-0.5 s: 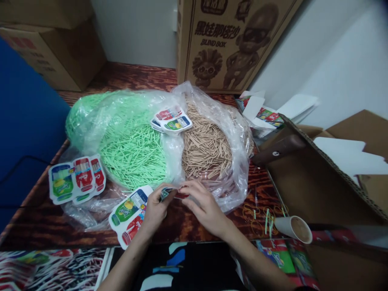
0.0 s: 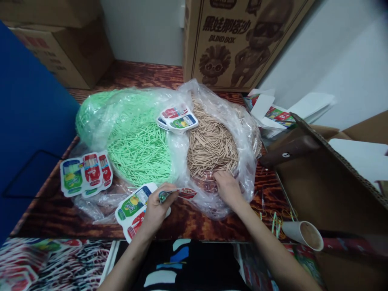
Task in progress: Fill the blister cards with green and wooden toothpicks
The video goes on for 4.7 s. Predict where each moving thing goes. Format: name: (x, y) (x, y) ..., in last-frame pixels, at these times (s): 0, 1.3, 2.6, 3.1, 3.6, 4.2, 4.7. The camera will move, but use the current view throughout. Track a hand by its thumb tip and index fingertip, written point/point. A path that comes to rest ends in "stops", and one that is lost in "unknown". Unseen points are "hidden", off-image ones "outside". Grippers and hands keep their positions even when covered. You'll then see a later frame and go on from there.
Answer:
soda-print pouch card: (178, 195) (177, 207) (201, 196) (205, 195) (135, 188) (79, 169) (78, 171)
single wooden toothpick: hidden (215, 202) (264, 192) hidden hidden hidden hidden
left hand: (177, 194)/(177, 195) (181, 208)/(185, 205) (209, 193)/(214, 190) (211, 192)/(213, 195) (127, 184)/(127, 181) (82, 170)/(72, 161) (130, 188)/(134, 185)
right hand: (218, 179)/(214, 182) (216, 205)/(217, 198) (260, 198)/(267, 194) (228, 194)/(223, 192) (203, 186)/(196, 181) (163, 170)/(160, 173) (156, 166)/(154, 165)

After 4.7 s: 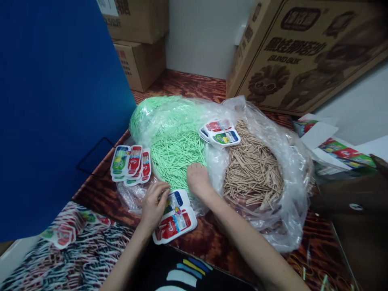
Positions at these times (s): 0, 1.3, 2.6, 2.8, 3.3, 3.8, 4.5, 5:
bunch of green toothpicks: hidden hidden (200, 201) (211, 204) (210, 221) (211, 221) (213, 191) (211, 191)
left hand: (168, 190)/(171, 189) (180, 181)/(181, 178) (193, 182)/(197, 182) (172, 190)/(173, 192) (169, 202)/(166, 197) (166, 195)/(162, 199) (163, 194)/(164, 191) (162, 195)/(161, 199)
right hand: (191, 175)/(188, 173) (201, 185)/(195, 183) (192, 200)/(193, 201) (203, 207)/(202, 209) (206, 220)/(200, 222) (207, 219)/(201, 222) (209, 192)/(206, 195) (199, 189)/(192, 189)

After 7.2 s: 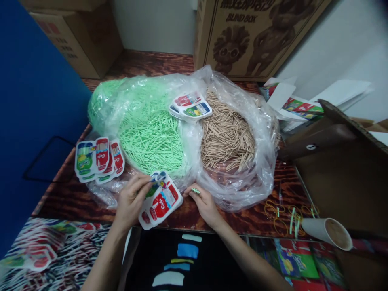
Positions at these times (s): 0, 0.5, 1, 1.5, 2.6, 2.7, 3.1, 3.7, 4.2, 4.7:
soda-print pouch card: (160, 197) (189, 205) (190, 203) (201, 197) (209, 205) (207, 206) (200, 200) (200, 199) (195, 198) (189, 193)
bunch of green toothpicks: (196, 191) (212, 162) (193, 173) hidden hidden hidden hidden hidden hidden hidden
bunch of wooden toothpicks: hidden hidden hidden hidden hidden hidden hidden hidden (228, 144) (224, 170)
left hand: (151, 185)/(154, 184) (184, 186)/(188, 189) (185, 183)/(189, 184) (190, 185)/(193, 183) (212, 198)/(207, 196) (212, 198)/(206, 196) (203, 192)/(198, 198) (202, 191)/(196, 197) (198, 190)/(193, 195) (192, 187)/(188, 187)
right hand: (189, 191)/(185, 196) (213, 154)/(208, 158) (194, 175)/(188, 166) (205, 186)/(194, 180) (210, 182)/(218, 192) (209, 182)/(217, 193) (221, 155)/(219, 160) (221, 143)/(218, 147) (225, 141)/(224, 142) (222, 174)/(218, 174)

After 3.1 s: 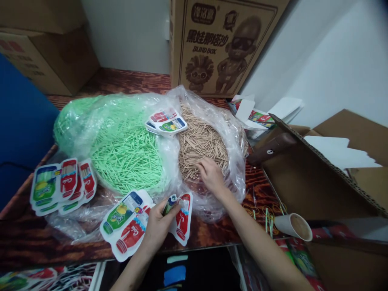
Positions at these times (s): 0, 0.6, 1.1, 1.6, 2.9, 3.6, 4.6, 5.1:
soda-print pouch card: (178, 216) (178, 214) (173, 214) (168, 209) (170, 212) (179, 211) (181, 213) (177, 200)
bunch of wooden toothpicks: hidden hidden (201, 156) (200, 180) (199, 189) (200, 184) (195, 190) (190, 190)
left hand: (181, 206)/(176, 213) (180, 206)/(175, 213) (176, 206)/(172, 211) (169, 203)/(167, 203) (173, 206)/(168, 210) (180, 204)/(176, 211) (182, 205)/(181, 210) (179, 199)/(178, 202)
right hand: (197, 166)/(195, 171) (197, 154)/(195, 159) (198, 154)/(198, 154) (199, 185)/(196, 186) (195, 189)/(192, 192) (201, 179)/(199, 180) (192, 187)/(190, 189) (191, 200)/(183, 195)

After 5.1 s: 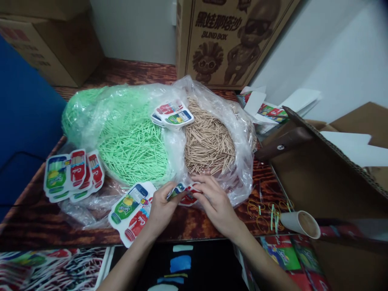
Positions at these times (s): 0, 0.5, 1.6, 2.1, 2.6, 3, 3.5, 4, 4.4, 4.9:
soda-print pouch card: (184, 193) (182, 198) (184, 198) (180, 202) (64, 187) (68, 171) stops
bunch of green toothpicks: hidden hidden hidden hidden hidden hidden hidden (161, 159) (152, 170) (156, 160)
left hand: (185, 192)/(184, 194) (183, 195)/(180, 198) (185, 195)/(182, 198) (181, 195)/(180, 195) (46, 176)/(53, 177) (68, 167)/(47, 158) (113, 188)/(115, 180) (127, 184)/(130, 177) (145, 153)/(151, 150) (125, 185)/(128, 180)
right hand: (198, 194)/(190, 189) (211, 168)/(206, 169) (200, 186)/(199, 181) (188, 198)/(183, 198) (205, 185)/(203, 184) (159, 174)/(158, 178) (160, 174)/(160, 174) (155, 156)/(158, 159) (150, 174)/(154, 175) (152, 163)/(155, 167)

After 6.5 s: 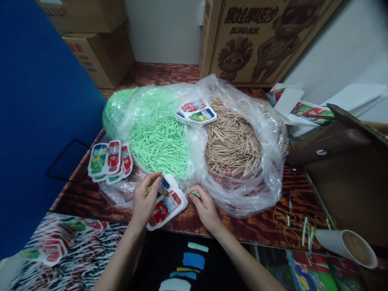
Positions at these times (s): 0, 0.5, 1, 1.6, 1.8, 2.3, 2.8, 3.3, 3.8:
soda-print pouch card: (165, 202) (163, 201) (159, 197) (154, 194) (157, 199) (164, 200) (191, 205) stops
bunch of green toothpicks: (196, 194) (197, 195) (197, 195) (199, 185) (189, 162) (193, 160) (198, 158) (206, 164) (207, 166)
left hand: (160, 179)/(162, 175) (159, 190)/(155, 180) (153, 181)/(149, 187) (144, 180)/(147, 180) (148, 183)/(151, 183) (153, 182)/(157, 184) (183, 182)/(185, 186) (190, 183)/(191, 188) (190, 184)/(191, 186)
right hand: (191, 193)/(187, 196) (192, 194)/(188, 198) (192, 194)/(188, 198) (193, 186)/(190, 189) (185, 165)/(185, 171) (178, 159)/(179, 161) (196, 150)/(196, 152) (207, 155)/(205, 161) (205, 159)/(202, 165)

